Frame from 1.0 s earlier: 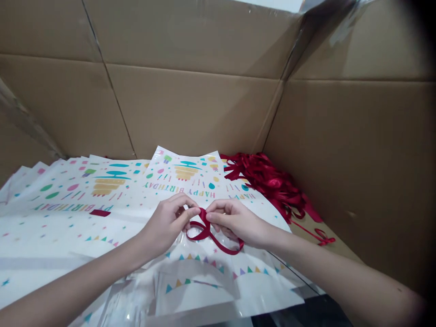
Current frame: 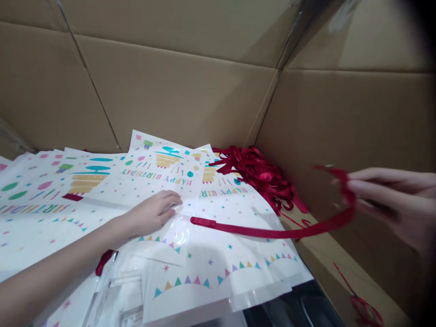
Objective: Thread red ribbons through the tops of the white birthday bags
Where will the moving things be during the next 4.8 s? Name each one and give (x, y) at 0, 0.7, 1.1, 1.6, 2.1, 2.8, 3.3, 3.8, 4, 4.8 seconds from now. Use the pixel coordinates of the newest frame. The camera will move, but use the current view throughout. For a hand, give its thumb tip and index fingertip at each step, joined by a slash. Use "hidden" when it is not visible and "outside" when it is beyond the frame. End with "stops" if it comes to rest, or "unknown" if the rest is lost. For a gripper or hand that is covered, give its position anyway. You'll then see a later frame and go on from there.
white birthday bag: (150, 189) (154, 188) (154, 190) (156, 188) (159, 189) (157, 190) (157, 191) (163, 189) (162, 189) (168, 191)
red ribbon: (262, 224) (238, 248) (234, 246) (231, 249) (227, 248) (227, 243) (228, 235) (214, 230) (218, 232) (215, 230)
long metal threading needle: (316, 213) (294, 224) (278, 225) (254, 222) (219, 224) (219, 226) (226, 227) hidden hidden hidden
left hand: (175, 211)/(182, 206) (192, 221)/(193, 223) (189, 220)/(193, 225) (190, 222)/(194, 221) (189, 222)/(194, 220) (189, 221)/(194, 220) (190, 223)/(195, 213) (193, 224)/(198, 215) (193, 226)/(199, 215) (197, 226)/(206, 220)

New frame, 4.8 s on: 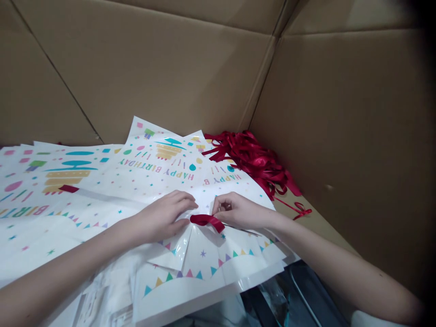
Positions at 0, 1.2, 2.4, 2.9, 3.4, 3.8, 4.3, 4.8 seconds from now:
white birthday bag: (153, 184) (153, 185) (171, 192) (185, 194) (188, 189) (189, 190) (188, 188) (193, 188)
red ribbon: (207, 221) (201, 215) (222, 192) (251, 189) (252, 185) (254, 185) (254, 183) (108, 223)
left hand: (189, 219)/(198, 212) (194, 227)/(200, 212) (146, 203)/(152, 198) (117, 218)/(120, 221) (114, 218)/(114, 217) (118, 218)/(119, 215) unknown
right hand: (215, 217)/(216, 221) (220, 214)/(219, 220) (221, 199)/(228, 202) (241, 195)/(257, 195) (238, 193)/(246, 193) (239, 192)/(245, 192) (240, 193)/(249, 193) (247, 191)/(255, 192)

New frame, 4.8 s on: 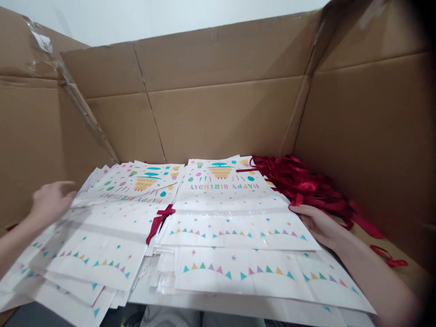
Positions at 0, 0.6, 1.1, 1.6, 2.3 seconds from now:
red ribbon: (166, 212) (170, 208) (172, 205) (170, 208) (167, 209)
left hand: (104, 187)/(101, 191) (176, 209)/(170, 212) (171, 206)/(168, 208) unknown
right hand: (287, 211)/(297, 213) (283, 210)/(291, 208) (292, 200)/(302, 203) (287, 204)/(288, 203) (280, 206)/(286, 200)

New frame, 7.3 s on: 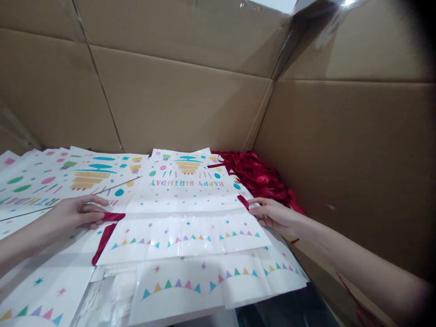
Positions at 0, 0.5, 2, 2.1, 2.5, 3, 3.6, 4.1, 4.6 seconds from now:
white birthday bag: (184, 200) (184, 199) hidden outside (20, 216) hidden hidden hidden hidden
red ribbon: (114, 217) (110, 217) hidden (86, 218) (92, 216) stops
long metal threading needle: (75, 201) (75, 201) (75, 201) (75, 201) (111, 183) (238, 196) (276, 218) (265, 175) (246, 155)
bunch of red ribbons: (258, 177) (258, 177) (258, 177) (258, 177) (258, 177) (258, 177) (258, 177) (246, 172) (227, 172)
right hand: (247, 211)/(247, 203) (244, 209)/(249, 202) (220, 220)/(222, 215) (215, 219)/(218, 216) (240, 222)/(240, 224) (250, 193)/(242, 196) (253, 181)/(256, 176) (262, 171)/(261, 171) (248, 171)/(248, 169)

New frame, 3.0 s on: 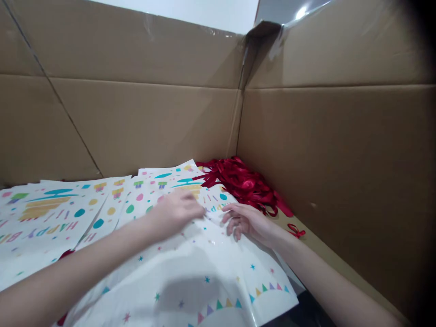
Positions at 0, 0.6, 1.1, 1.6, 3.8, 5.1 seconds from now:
long metal threading needle: (211, 218) (262, 228) (248, 182) (224, 166) (262, 125) hidden
bunch of red ribbons: (240, 183) (240, 183) (230, 182) (209, 186) (262, 163) (237, 178)
left hand: (194, 213)/(198, 220) (228, 191)/(227, 191) unknown
right hand: (229, 208)/(224, 212) (236, 190)/(239, 185) (246, 178)/(244, 178) (231, 181)/(230, 179) (259, 144)/(257, 148) (244, 167)/(248, 165)

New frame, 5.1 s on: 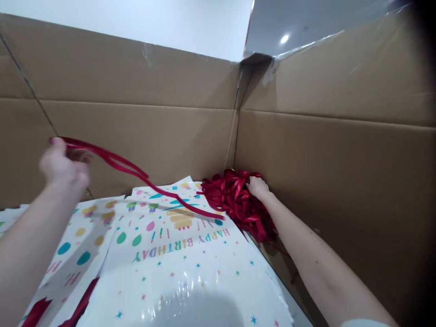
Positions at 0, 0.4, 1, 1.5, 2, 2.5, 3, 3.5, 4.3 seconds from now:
long metal threading needle: hidden hidden (140, 155) (156, 190) (139, 191) (143, 186) (147, 182) (143, 189) (164, 167)
red ribbon: hidden (114, 199) (131, 214) (133, 205) (132, 221) (133, 224) (130, 221) (134, 232) (125, 226)

